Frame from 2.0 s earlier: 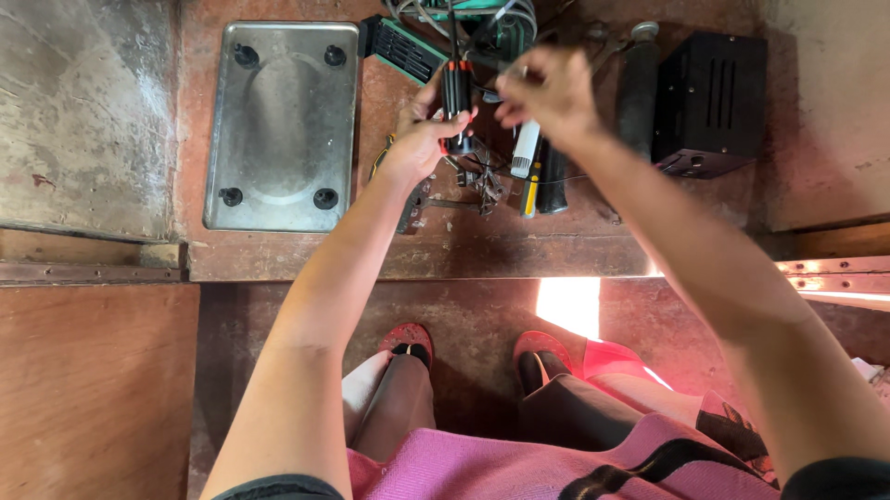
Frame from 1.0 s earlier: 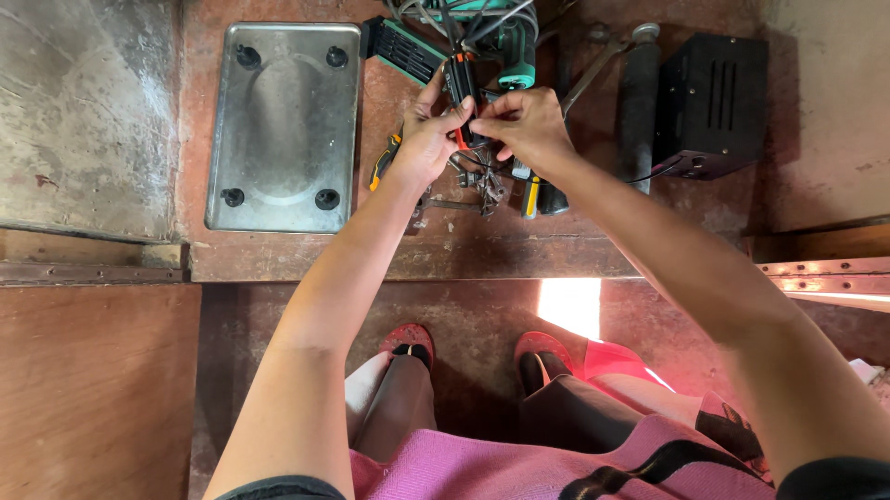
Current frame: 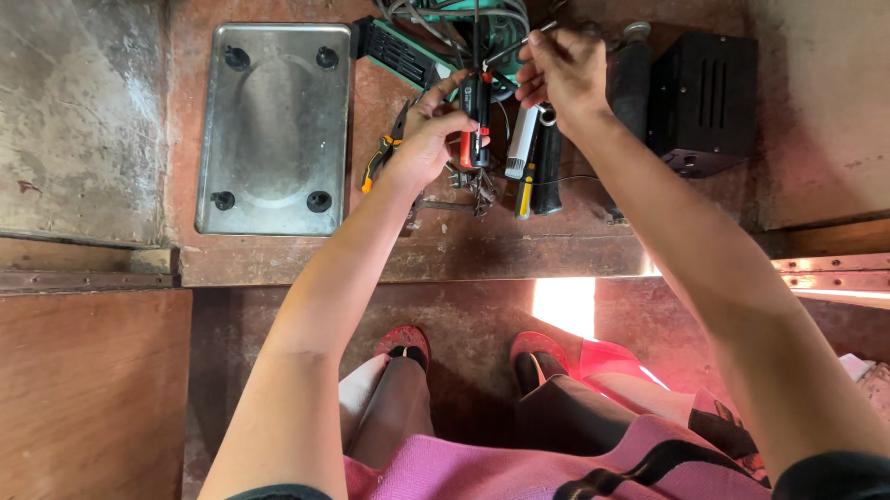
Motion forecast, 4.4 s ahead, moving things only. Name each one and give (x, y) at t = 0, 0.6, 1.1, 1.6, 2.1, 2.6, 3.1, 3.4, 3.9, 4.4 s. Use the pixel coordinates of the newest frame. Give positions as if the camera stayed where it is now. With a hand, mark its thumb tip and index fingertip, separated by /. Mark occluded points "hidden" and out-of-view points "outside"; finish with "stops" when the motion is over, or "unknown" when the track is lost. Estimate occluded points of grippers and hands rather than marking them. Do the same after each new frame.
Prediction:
black and orange folding multi-screwdriver: (474, 118) (476, 107) (477, 108) (472, 114) (485, 125) (472, 108) (476, 102) stops
left hand: (472, 125)/(466, 76) (472, 100)/(460, 72) (474, 100)/(466, 79) (466, 102)/(467, 90) (477, 106)/(485, 97) (469, 91)/(459, 76) (472, 107)/(455, 67) (478, 110)/(454, 65) (487, 111)/(462, 60) (483, 113)/(457, 53)
right hand: (532, 38)/(527, 57) (488, 132)/(503, 127) (483, 130)/(491, 132) (508, 99)/(508, 81) (496, 67)/(498, 55) (485, 125)/(494, 118) (495, 122)/(492, 107) (494, 120)/(500, 108) (502, 110)/(514, 100) (533, 43)/(552, 48)

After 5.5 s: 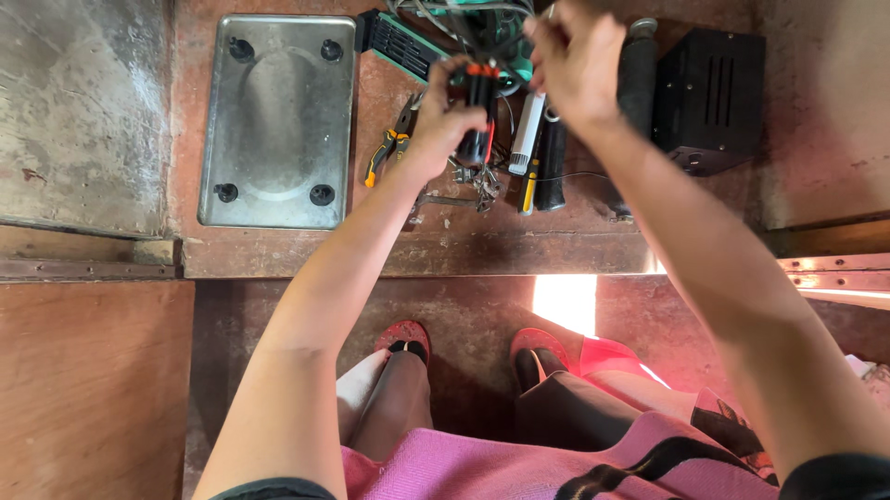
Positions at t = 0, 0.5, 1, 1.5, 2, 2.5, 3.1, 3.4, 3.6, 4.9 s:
black and orange folding multi-screwdriver: (478, 111) (487, 94) (494, 89) (477, 109) (464, 116) (460, 120) (462, 119) (459, 119) (461, 119) (470, 99)
white plastic handheld brush: (527, 132) (527, 132) (527, 132) (527, 132) (527, 132) (527, 132) (527, 132) (527, 132) (527, 132) (496, 19)
left hand: (483, 117)/(465, 57) (491, 109)/(461, 50) (482, 102)/(473, 51) (483, 49)/(482, 58) (465, 79)/(458, 60) (458, 83)/(440, 54) (460, 71)/(458, 61) (474, 83)/(447, 52) (476, 78)/(448, 55) (486, 77)/(460, 53)
right hand: (529, 24)/(536, 38) (485, 84)/(503, 70) (506, 109)/(499, 70) (478, 141)/(482, 82) (475, 152)/(473, 87) (510, 69)/(496, 61) (506, 49)/(494, 39) (513, 53)/(510, 38) (534, 41)/(536, 38) (492, 13)/outside

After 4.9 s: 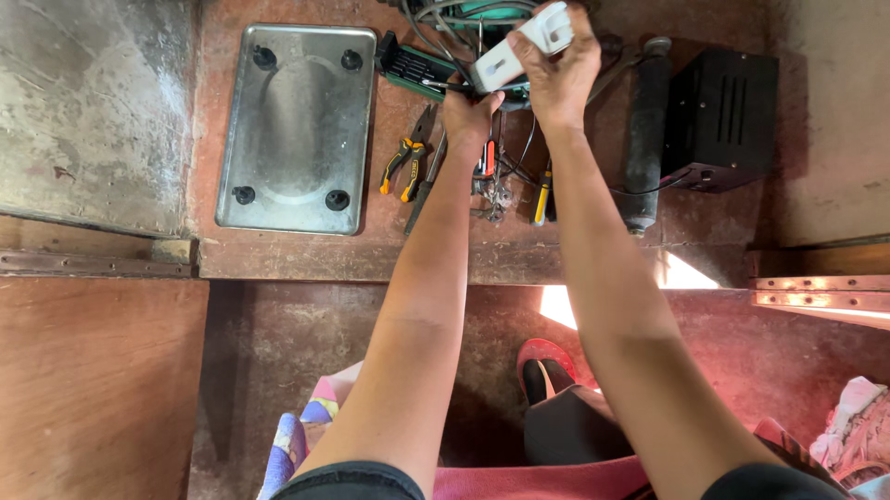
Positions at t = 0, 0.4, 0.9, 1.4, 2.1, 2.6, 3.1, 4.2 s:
black and orange folding multi-screwdriver: (484, 114) (486, 104) (485, 107) (486, 110) (487, 107) (471, 117) (479, 96) (479, 85)
white plastic handheld brush: (523, 49) (496, 37) (492, 10) (498, 27) (507, 51) (518, 54) (530, 24) (540, 30)
left hand: (500, 92)/(476, 69) (513, 103)/(477, 65) (507, 113)/(486, 80) (501, 110)/(480, 77) (509, 113)/(486, 87) (481, 98)/(468, 84) (497, 99)/(474, 63) (488, 90)/(485, 77)
right hand: (511, 34)/(536, 16) (478, 38)/(502, 6) (482, 38)/outside unknown

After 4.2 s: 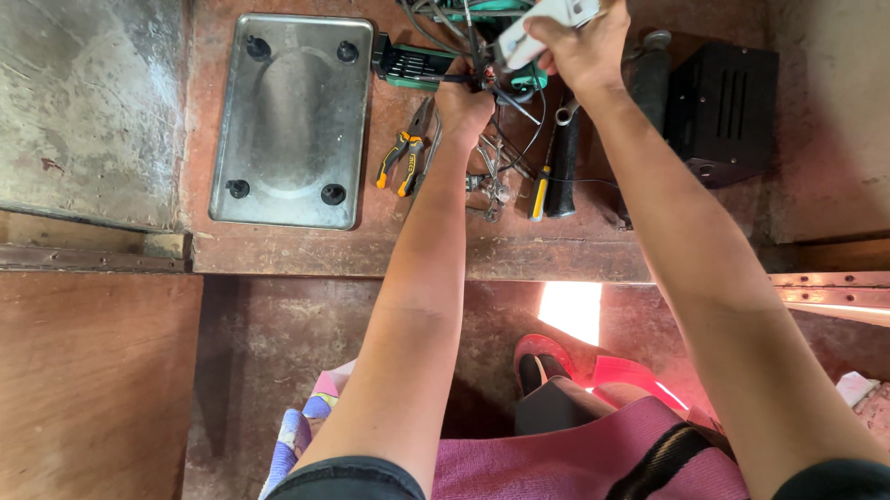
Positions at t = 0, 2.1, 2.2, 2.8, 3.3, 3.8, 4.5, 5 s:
black and orange folding multi-screwdriver: (480, 79) (463, 54) (460, 59) (463, 79) (466, 76) (477, 56) (482, 50) (485, 67)
white plastic handheld brush: (545, 22) hidden hidden (530, 89) (525, 99) (587, 28) (531, 79) (564, 24)
left hand: (489, 83)/(486, 70) (428, 14)/(466, 16) (425, 21)/(469, 17) (436, 25)/(473, 39) (440, 22)/(474, 37) (459, 38)/(468, 31) (475, 50)/(476, 19) (474, 72)/(476, 22)

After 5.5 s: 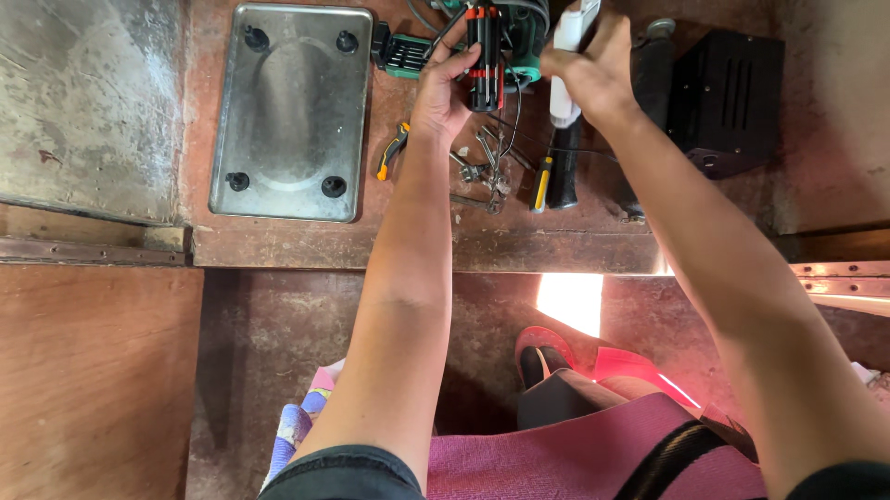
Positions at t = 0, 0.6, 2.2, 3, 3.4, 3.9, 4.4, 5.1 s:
black and orange folding multi-screwdriver: (484, 61) (472, 66) (471, 75) (474, 84) (477, 80) (468, 79) stops
white plastic handheld brush: (569, 58) (568, 35) (551, 26) (536, 44) (562, 22) (522, 66) (515, 65) (540, 42)
left hand: (476, 51)/(470, 16) (465, 51)/(467, 24) (462, 54)/(469, 36) (464, 63)/(479, 42) (466, 69)/(484, 42) (457, 65)/(474, 42) (457, 51)/(473, 48) (467, 50)/(466, 60)
right hand: (546, 66)/(557, 55) (549, 46)/(572, 22) outside (513, 56)/(529, 31) (526, 43)/(550, 16) (500, 84)/(512, 52) (495, 88)/(508, 56) (507, 64)/(527, 32)

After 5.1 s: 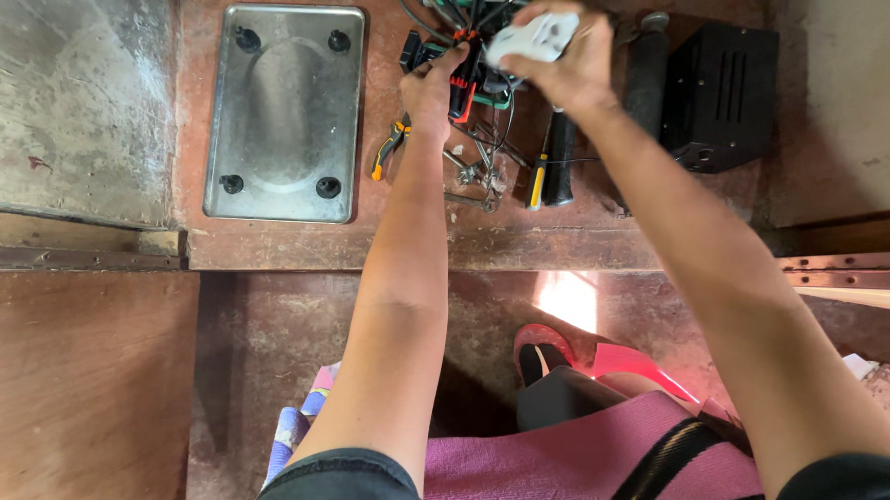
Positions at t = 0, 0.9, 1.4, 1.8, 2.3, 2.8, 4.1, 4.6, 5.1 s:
black and orange folding multi-screwdriver: (463, 76) (463, 78) (466, 84) (460, 84) (474, 80) (480, 74) (491, 73) (486, 70) (469, 55)
white plastic handheld brush: (531, 39) (504, 88) (504, 106) (514, 61) (544, 20) (531, 29) (549, 66) (545, 53) (517, 22)
left hand: (459, 48)/(459, 59) (458, 50)/(459, 61) (460, 56)/(458, 66) (458, 52)/(459, 62) (472, 50)/(470, 56) (465, 47)/(486, 47) (480, 57)/(492, 44) (479, 43)/(484, 28) (458, 19)/(456, 6)
right hand: (499, 61)/(518, 28) (492, 97)/(494, 69) (493, 116)/(493, 96) (494, 81)/(501, 50) (514, 38)/(534, 5) (508, 52)/(519, 20) (523, 91)/(538, 52) (516, 73)/(536, 40) (480, 42)/(513, 5)

